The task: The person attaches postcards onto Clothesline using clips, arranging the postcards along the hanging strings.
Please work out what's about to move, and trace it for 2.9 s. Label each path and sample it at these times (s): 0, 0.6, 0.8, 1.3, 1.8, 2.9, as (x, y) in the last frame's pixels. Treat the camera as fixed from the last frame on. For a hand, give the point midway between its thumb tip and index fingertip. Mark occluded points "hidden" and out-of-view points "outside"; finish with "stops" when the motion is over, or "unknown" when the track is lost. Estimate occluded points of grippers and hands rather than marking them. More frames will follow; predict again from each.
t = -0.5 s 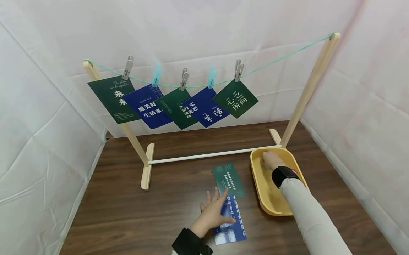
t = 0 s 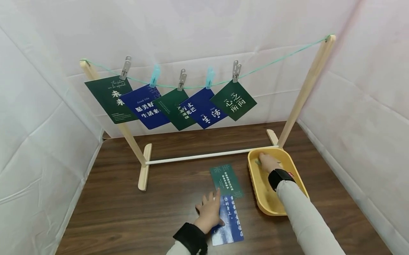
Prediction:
blue postcard with vertical white writing: (227, 220) (219, 220) (216, 218) (215, 203) (234, 172) hidden
turquoise clip: (261, 164) (259, 164) (258, 164) (267, 160) (273, 151) hidden
left hand: (224, 203) (210, 201) (206, 198) (208, 188) (226, 161) unknown
right hand: (261, 160) (260, 162) (258, 164) (264, 162) (268, 151) unknown

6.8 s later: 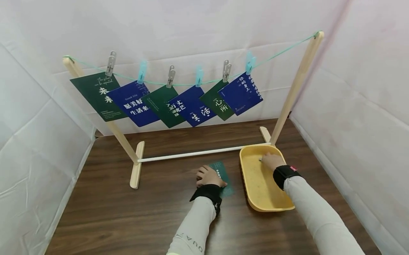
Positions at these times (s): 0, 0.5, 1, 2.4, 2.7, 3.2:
green postcard with lines of small text: (219, 178) (217, 183) (214, 176) (244, 125) (260, 111) hidden
clear grey clip: (262, 160) (262, 161) (264, 156) (298, 95) (301, 68) hidden
left hand: (217, 172) (214, 175) (207, 167) (240, 129) (257, 114) unknown
right hand: (264, 159) (265, 161) (265, 157) (296, 96) (300, 66) unknown

